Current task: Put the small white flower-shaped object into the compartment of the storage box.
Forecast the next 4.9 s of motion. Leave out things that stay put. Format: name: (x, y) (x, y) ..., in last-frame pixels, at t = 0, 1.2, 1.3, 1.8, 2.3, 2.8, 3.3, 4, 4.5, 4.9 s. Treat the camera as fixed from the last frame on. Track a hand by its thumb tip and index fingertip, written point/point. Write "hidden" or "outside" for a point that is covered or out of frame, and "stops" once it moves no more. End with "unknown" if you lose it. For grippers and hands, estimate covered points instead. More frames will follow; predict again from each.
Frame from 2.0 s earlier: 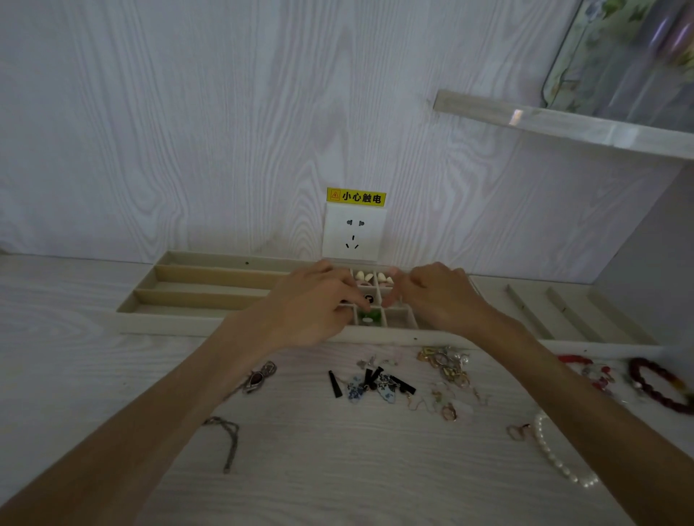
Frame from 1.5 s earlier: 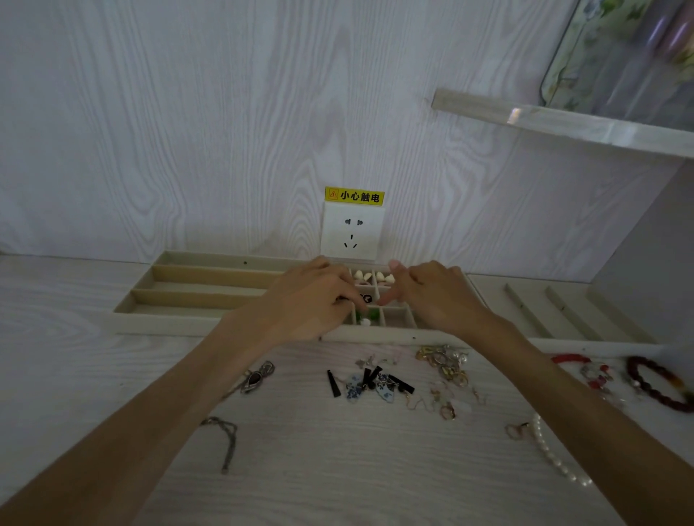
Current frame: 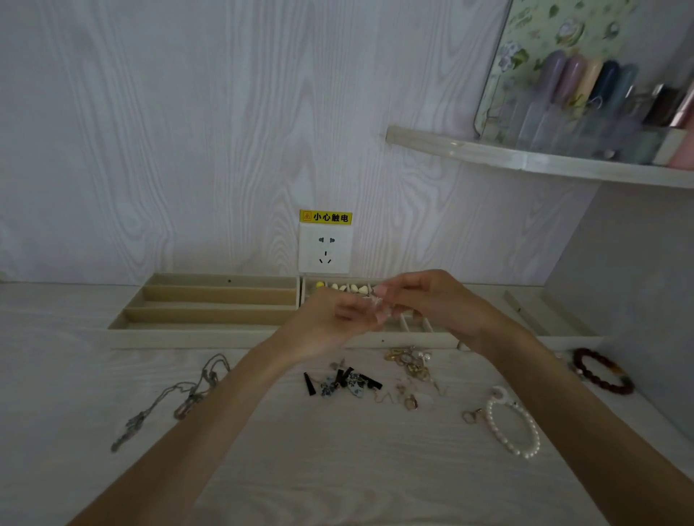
pale pink drop earring: (374, 300) (370, 324) (370, 324) hidden hidden hidden (367, 326) stops
pale pink drop earring: (385, 397) (385, 397) (385, 397) (385, 397) (419, 389) (402, 304) (381, 294) (367, 325) stops
left hand: (389, 315)/(394, 315) (364, 319)/(354, 304) (365, 319)/(356, 300) (396, 336)/(402, 335) (400, 395)/(424, 373) (403, 317)/(404, 315) (359, 275)/(361, 274) (363, 313)/(364, 313) (355, 301)/(362, 308) (354, 306)/(356, 321)
right hand: (375, 289)/(371, 298) (374, 329)/(372, 320) (377, 327)/(372, 322) (415, 399)/(411, 385) (424, 390)/(415, 385) (404, 305)/(403, 303) (383, 288)/(381, 291) (373, 320)/(365, 322) (358, 314)/(352, 313) (364, 316)/(369, 306)

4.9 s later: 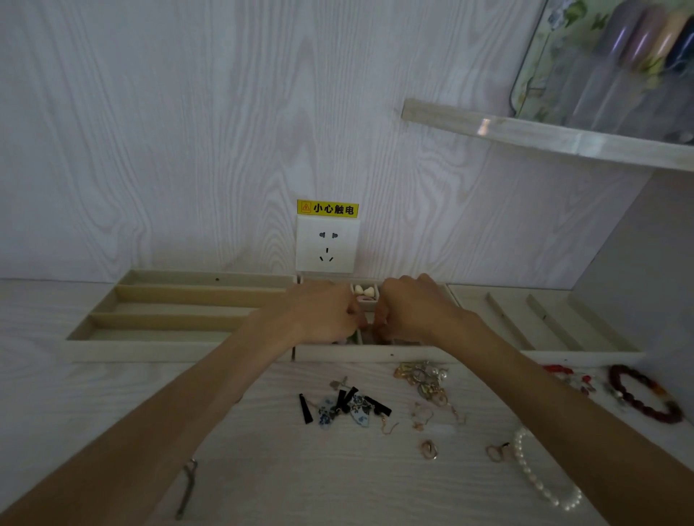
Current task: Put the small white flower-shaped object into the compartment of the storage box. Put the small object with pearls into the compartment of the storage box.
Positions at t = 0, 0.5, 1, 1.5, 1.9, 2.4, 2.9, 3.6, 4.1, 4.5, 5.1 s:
white flower drop earring: (427, 419) (427, 419) (427, 419) (427, 419) (427, 419) (445, 371) (420, 319) (411, 330) (404, 338) stops
gold ring with yellow stone: (439, 397) (439, 397) (439, 397) (439, 397) (439, 397) (439, 397) (439, 397) (439, 397) (439, 397) (439, 397) (447, 385)
left hand: (359, 313)/(361, 330) (362, 312)/(350, 339) (363, 307)/(356, 324) (368, 316)/(361, 332) (402, 387)/(423, 392) (444, 387)/(451, 367) (414, 320)/(413, 310) (394, 305)/(392, 303) (329, 332)/(339, 328) (245, 349)/(261, 344) (408, 372)/(443, 366)
right hand: (370, 324)/(376, 312) (399, 319)/(373, 342) (400, 316)/(367, 334) (431, 319)/(402, 336) (441, 428)/(432, 408) (450, 373)/(440, 358) (423, 320)/(420, 313) (410, 326)/(419, 317) (432, 339)/(425, 331) (427, 346)/(415, 337) (441, 409)/(433, 379)

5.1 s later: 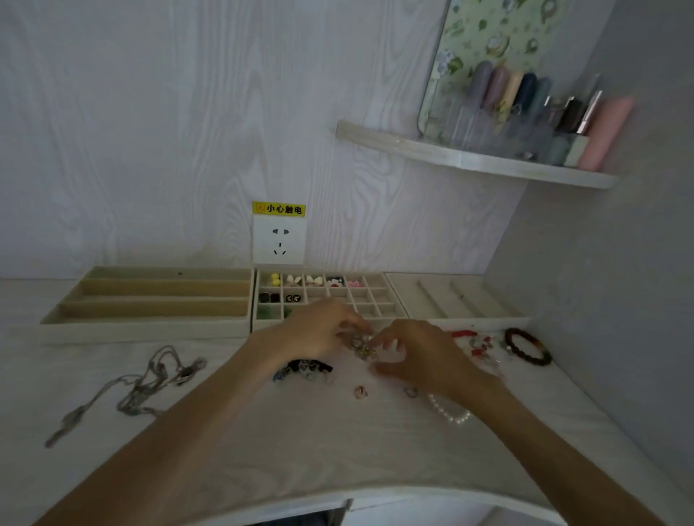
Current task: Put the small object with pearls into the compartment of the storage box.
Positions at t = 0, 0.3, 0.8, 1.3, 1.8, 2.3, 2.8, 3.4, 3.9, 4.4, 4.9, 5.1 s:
white flower drop earring: (385, 366) (385, 366) (385, 366) (385, 366) (385, 377) (376, 335) (356, 280) (349, 291) (350, 290) (353, 295) (347, 305) (347, 311)
gold ring with yellow stone: (378, 346) (380, 342) (398, 358) stops
left hand: (347, 338)/(374, 332) (358, 340)/(379, 334) (381, 357)/(381, 351) (365, 319)/(365, 321) (361, 329)/(370, 330) (333, 284)/(352, 288) (357, 285)/(359, 289) (332, 302)/(328, 301) (335, 306)/(335, 306) (343, 300)/(346, 303) (336, 285)/(345, 287) (337, 282)/(346, 285)
right hand: (371, 363)/(366, 342) (381, 339)/(378, 336) (425, 315)/(420, 313) (395, 325)/(382, 316) (388, 377)/(374, 361) (377, 315)/(372, 317) (358, 267)/(351, 272) (347, 278)/(344, 284) (351, 278)/(347, 284) (352, 282)/(348, 286) (342, 295)/(342, 301) (341, 302)/(341, 305)

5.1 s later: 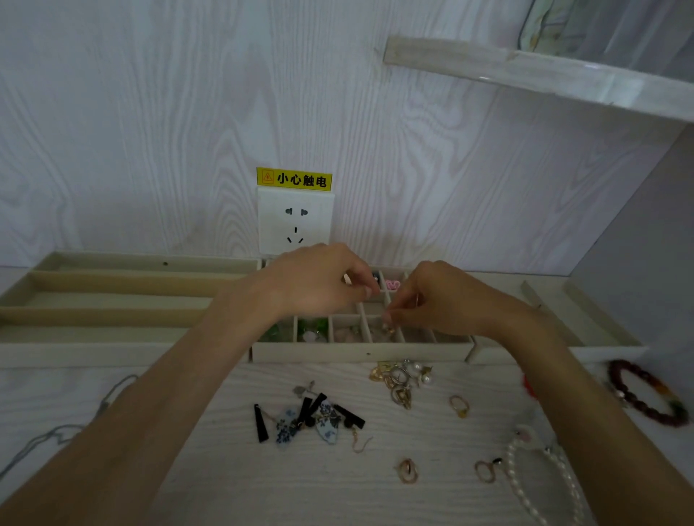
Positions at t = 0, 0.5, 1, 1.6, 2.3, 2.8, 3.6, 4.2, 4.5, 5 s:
pearl earring: (425, 376) (425, 376) (425, 376) (425, 376) (425, 376) (425, 376) (425, 376) (427, 383) (443, 391) (450, 394)
pearl earring: (414, 369) (414, 369) (414, 369) (414, 369) (414, 369) (414, 369) (414, 369) (414, 369) (414, 369) (424, 380)
left hand: (375, 288)/(386, 292) (366, 295)/(391, 316) (361, 300)/(383, 321) (362, 298)/(383, 320) (372, 295)/(386, 325) (363, 293)/(377, 321) (353, 369)/(386, 363) (380, 378)/(407, 383) (389, 373)/(405, 374) (435, 363)/(453, 363)
right hand: (379, 316)/(378, 319) (405, 298)/(380, 321) (403, 303)/(365, 319) (411, 296)/(371, 326) (414, 294)/(378, 318) (424, 287)/(382, 314) (463, 390)/(426, 363) (437, 384)/(426, 379) (451, 403)/(443, 396) (464, 395)/(456, 388)

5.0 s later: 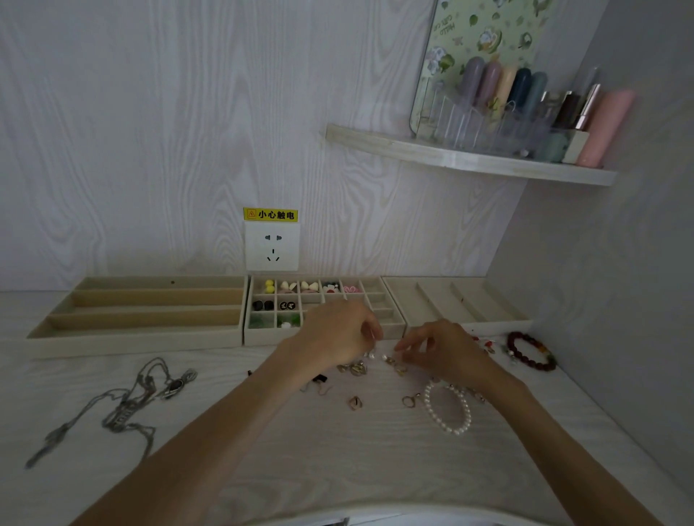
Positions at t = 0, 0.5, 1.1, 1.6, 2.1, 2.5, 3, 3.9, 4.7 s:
pearl earring: (387, 357) (377, 328) (363, 307) (359, 305) (328, 277) (308, 304) stops
pearl earring: (372, 352) (370, 352) (370, 353) (370, 353) (370, 353) (370, 353) (370, 353) (355, 343) (352, 318)
left hand: (373, 332)/(386, 333) (363, 342)/(377, 322) (371, 312)/(370, 325) (363, 306)/(365, 308) (309, 277)/(316, 270) (286, 273)/(295, 271) (287, 271)/(299, 269) (353, 333)/(360, 329) (361, 317)/(362, 313)
right hand: (396, 356)/(390, 351) (379, 319)/(377, 322) (365, 301)/(366, 298) (358, 294)/(353, 294) (327, 269)/(328, 266) (304, 297)/(302, 293) (302, 296)/(298, 293) (365, 353)/(360, 347) (356, 329)/(352, 317)

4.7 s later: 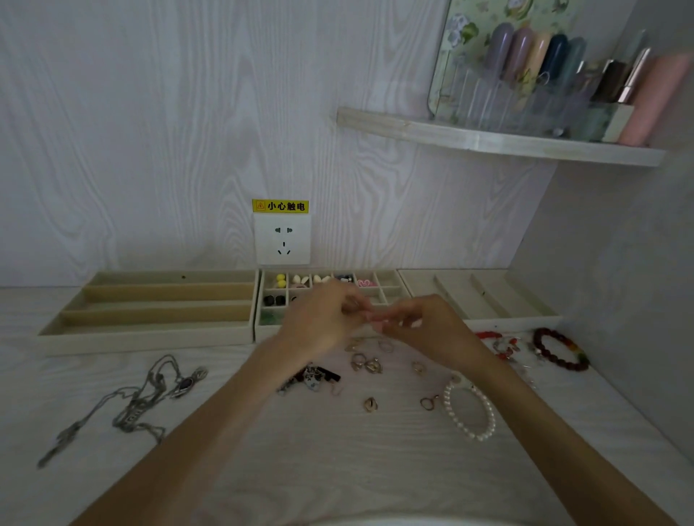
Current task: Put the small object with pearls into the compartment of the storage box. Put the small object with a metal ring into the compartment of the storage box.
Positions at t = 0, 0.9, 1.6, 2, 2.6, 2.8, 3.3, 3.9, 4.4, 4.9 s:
pearl earring: (367, 314) (329, 294) (328, 301) stops
left hand: (376, 314)/(376, 310) (334, 289)/(337, 287) (333, 293)/(335, 292) (334, 293)/(336, 288) (313, 284)/(325, 291) (317, 282)/(324, 293) (316, 282)/(327, 295) (301, 268)/(319, 274) (344, 340)/(357, 341) (338, 384)/(360, 373)
right hand: (371, 327)/(366, 314) (370, 322)/(361, 296) (372, 321)/(359, 296) (373, 313)/(361, 291) (348, 283)/(322, 288) (344, 283)/(319, 291) (342, 289)/(321, 291) (364, 261)/(339, 276) (412, 344)/(398, 336) (364, 409)/(357, 399)

